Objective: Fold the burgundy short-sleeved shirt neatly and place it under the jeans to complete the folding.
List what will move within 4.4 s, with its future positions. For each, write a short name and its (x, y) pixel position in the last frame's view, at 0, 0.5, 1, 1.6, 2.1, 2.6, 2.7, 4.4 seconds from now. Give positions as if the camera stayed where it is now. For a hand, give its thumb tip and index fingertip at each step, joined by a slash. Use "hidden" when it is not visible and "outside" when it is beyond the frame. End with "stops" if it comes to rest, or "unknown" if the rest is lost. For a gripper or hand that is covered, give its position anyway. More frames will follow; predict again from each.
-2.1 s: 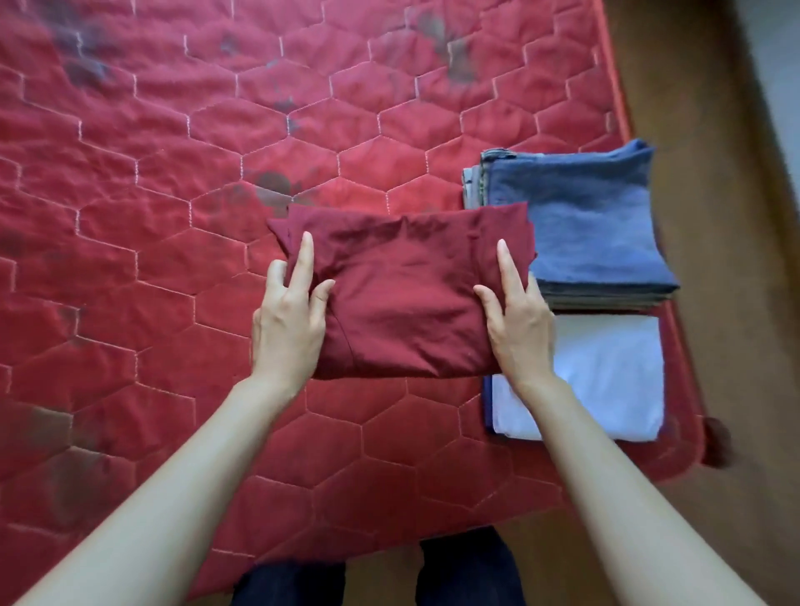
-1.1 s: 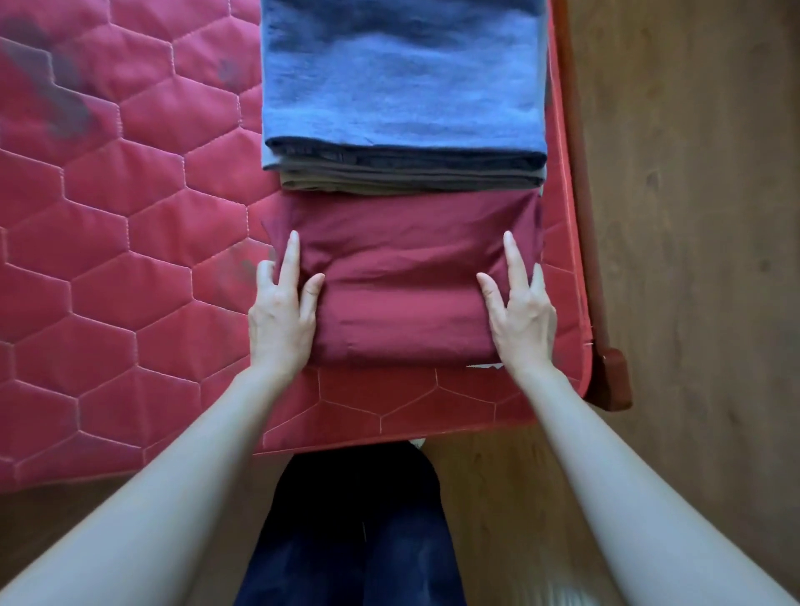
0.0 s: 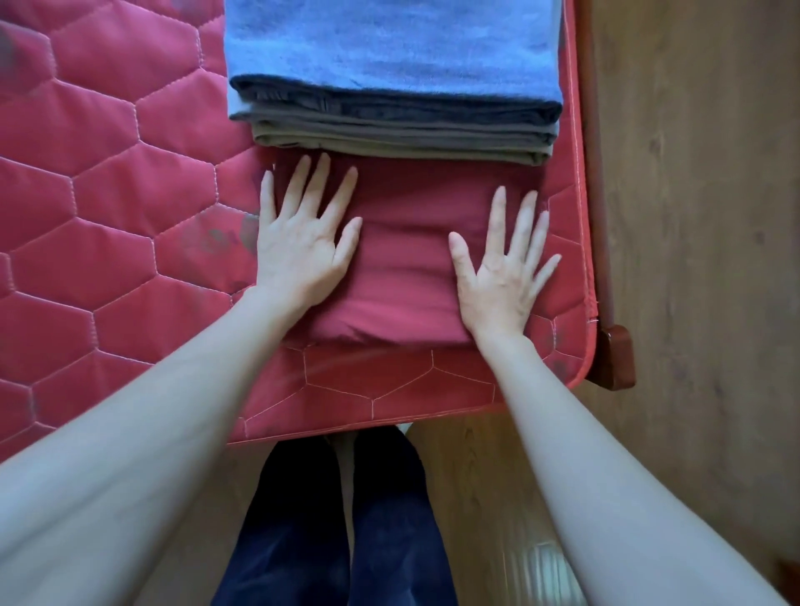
burgundy short-sleeved shirt: (400, 250) (400, 246) (404, 253) (397, 253) (390, 261) (390, 220) (393, 144) outside
left hand: (356, 220)/(349, 177) (396, 242)/(391, 195) (332, 248)/(316, 204) (321, 251)/(298, 201) (311, 255)/(282, 198) (276, 185)/(232, 79) (248, 94)/outside outside

